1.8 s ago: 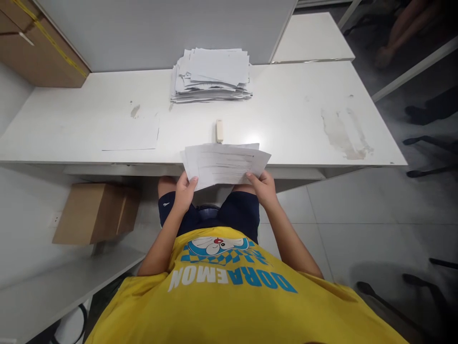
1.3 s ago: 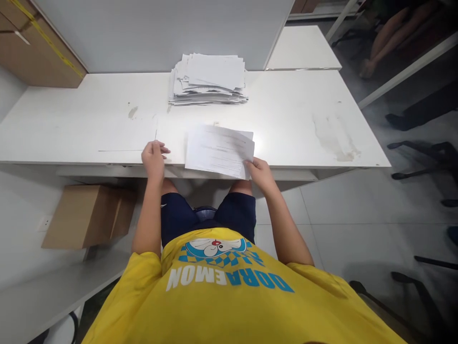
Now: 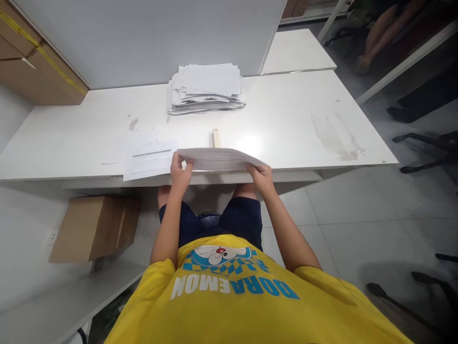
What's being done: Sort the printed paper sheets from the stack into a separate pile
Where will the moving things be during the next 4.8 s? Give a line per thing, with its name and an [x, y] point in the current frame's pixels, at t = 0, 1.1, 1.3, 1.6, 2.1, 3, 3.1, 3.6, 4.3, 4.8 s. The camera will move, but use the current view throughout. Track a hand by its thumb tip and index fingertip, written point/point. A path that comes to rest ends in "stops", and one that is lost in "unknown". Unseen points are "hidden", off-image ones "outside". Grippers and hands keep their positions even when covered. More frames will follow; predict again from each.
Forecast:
white sheets with faint printed lines: [218, 160] [246, 162] [246, 160] [264, 142] [242, 119] [209, 84] stops
printed sheet with one dark bar: [150, 160] [150, 160] [150, 160] [150, 160] [150, 160] [159, 178] [157, 181] [182, 171] [223, 147] [238, 163]
left hand: [195, 156]/[190, 154] [219, 152]/[225, 141] [217, 153]/[223, 142] [221, 156]/[223, 140] [219, 155]/[224, 142] [170, 198]/[174, 196] [147, 193]/[159, 191] [178, 179]/[182, 171] [199, 156]/[194, 148] [203, 158]/[197, 142]
right hand: [245, 164]/[242, 167] [268, 166]/[266, 165] [267, 166]/[264, 164] [286, 145]/[285, 144] unknown

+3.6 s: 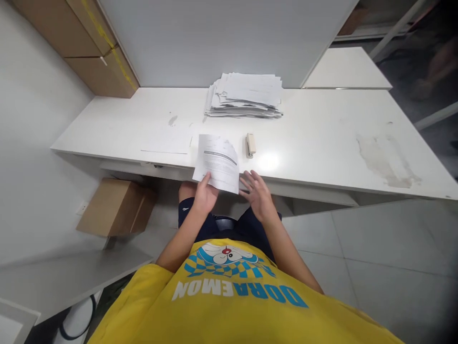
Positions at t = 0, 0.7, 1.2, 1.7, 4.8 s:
printed sheet with one dark bar: [217, 163] [261, 147] [273, 165] [278, 171] [256, 86]
sheet with dense printed text: [166, 138] [166, 138] [166, 138] [166, 138] [236, 174]
left hand: [209, 171]/[213, 164] [232, 154]/[228, 146] [234, 156]/[231, 140] [251, 157]/[255, 142] [218, 172]/[222, 172]
right hand: [254, 180]/[250, 167] [277, 157]/[279, 155] [296, 173]/[298, 166] [302, 178]/[304, 171] [252, 188]/[248, 184]

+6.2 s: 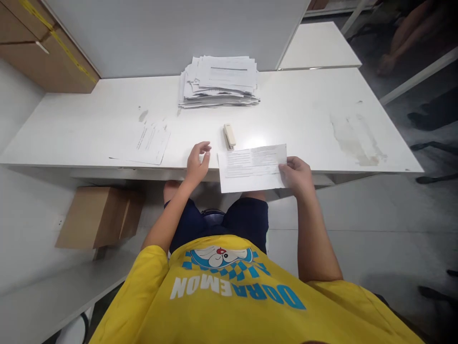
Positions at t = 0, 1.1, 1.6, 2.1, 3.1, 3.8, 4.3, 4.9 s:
sheet with dense printed text: [253, 168] [262, 164] [311, 145] [242, 64] [228, 73] stops
sheet with table and two dark bars: [142, 142] [142, 142] [147, 148] [141, 146] [207, 167] [244, 148] [246, 165] [260, 169]
left hand: [208, 151]/[209, 142] [216, 156]/[235, 146] [155, 172]/[160, 163] [149, 160]/[151, 158] [186, 186]/[187, 179] [210, 153]/[209, 148] [208, 160]/[205, 158] [223, 149]/[232, 136]
right hand: [280, 166]/[281, 163] [286, 163]/[288, 159] [330, 160]/[345, 163] [267, 83]/[266, 75] [247, 200]/[232, 181] [264, 146]/[262, 143] [268, 168]/[265, 166] [284, 171]/[283, 170]

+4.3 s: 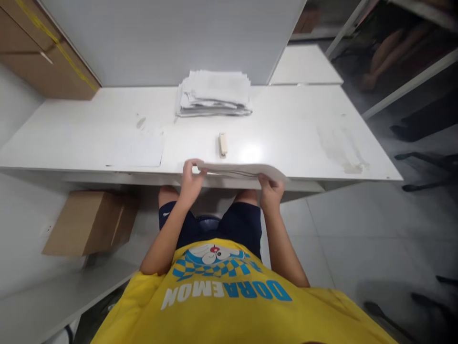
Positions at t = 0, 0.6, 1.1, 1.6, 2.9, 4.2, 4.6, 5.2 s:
sheet with table and two dark bars: [238, 172] [252, 176] [255, 169] [253, 164] [216, 86] [221, 86] stops
text sheet with black edge smudges: [135, 148] [135, 148] [135, 148] [135, 148] [135, 148] [142, 153] [160, 152] [168, 150]
left hand: [203, 167]/[200, 165] [218, 156]/[226, 145] [223, 166]/[230, 148] [217, 161]/[229, 151] [214, 164]/[216, 143] [162, 172]/[160, 162] [162, 181]/[175, 171] [154, 167]/[152, 161]
right hand: [259, 175]/[257, 174] [276, 179]/[275, 178] [278, 171]/[277, 168] [277, 166]/[274, 161] [242, 87]/[245, 84] [240, 144]/[241, 138] [238, 183]/[243, 173] [225, 208]/[218, 194]

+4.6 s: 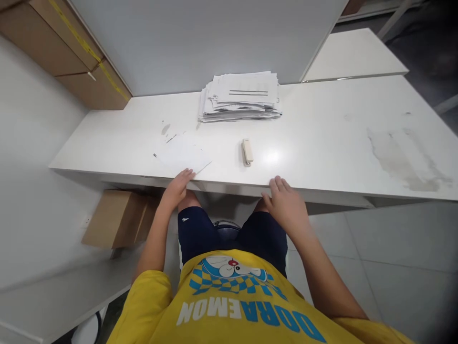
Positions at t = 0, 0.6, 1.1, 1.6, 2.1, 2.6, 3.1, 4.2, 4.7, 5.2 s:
text sheet with black edge smudges: [183, 157] [192, 156] [238, 196] [262, 186] [271, 179] [274, 181] [277, 176] [279, 169] [288, 120] [244, 92]
left hand: [183, 184]/[196, 175] [177, 172]/[175, 166] [203, 191]/[201, 183] [219, 199]/[218, 193] [233, 193]/[230, 179] [244, 180]/[243, 165] [248, 168]/[251, 155] [240, 169]/[252, 157] [240, 173]/[248, 155] [246, 180]/[254, 170]
right hand: [264, 192]/[269, 180] [248, 218]/[241, 202] [265, 198]/[260, 181] [287, 175]/[297, 153] [299, 164]/[301, 144] [301, 168]/[298, 155] [304, 163]/[300, 150] [304, 162]/[303, 148] [324, 100]/[329, 86] [270, 80]/[273, 76]

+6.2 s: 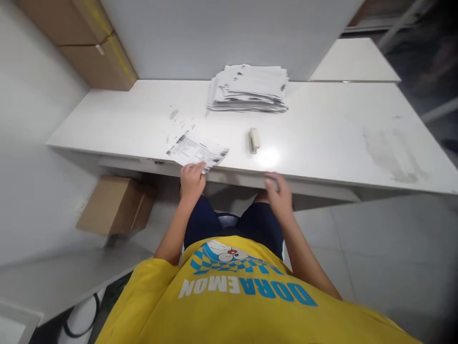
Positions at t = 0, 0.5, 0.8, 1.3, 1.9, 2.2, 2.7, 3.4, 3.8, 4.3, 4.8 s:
printed form with black edges: [197, 153] [247, 140] [259, 140] [261, 137] [262, 137] [265, 136] [269, 138] [267, 143] [268, 142] [268, 141] [264, 150]
white sheet with pen scribble: hidden hidden hidden hidden [223, 123] [200, 132] stops
left hand: [202, 173]/[208, 164] [232, 165]/[232, 141] [229, 137]/[223, 128] [231, 132]/[225, 142] [211, 125]/[206, 139] [182, 128]/[180, 129] [241, 135]/[237, 134] [237, 138]/[234, 136] [237, 136]/[233, 136] [238, 135]/[236, 136] [238, 133]/[237, 133]
right hand: [271, 176]/[267, 172] [285, 144]/[278, 143] [300, 143]/[293, 142] [292, 146]/[290, 142] [289, 147]/[288, 145] [294, 150]/[294, 146] [291, 151]/[293, 149] [291, 152]/[295, 149] [293, 150]/[296, 149] [293, 149]/[298, 145] [290, 158]/[296, 145]

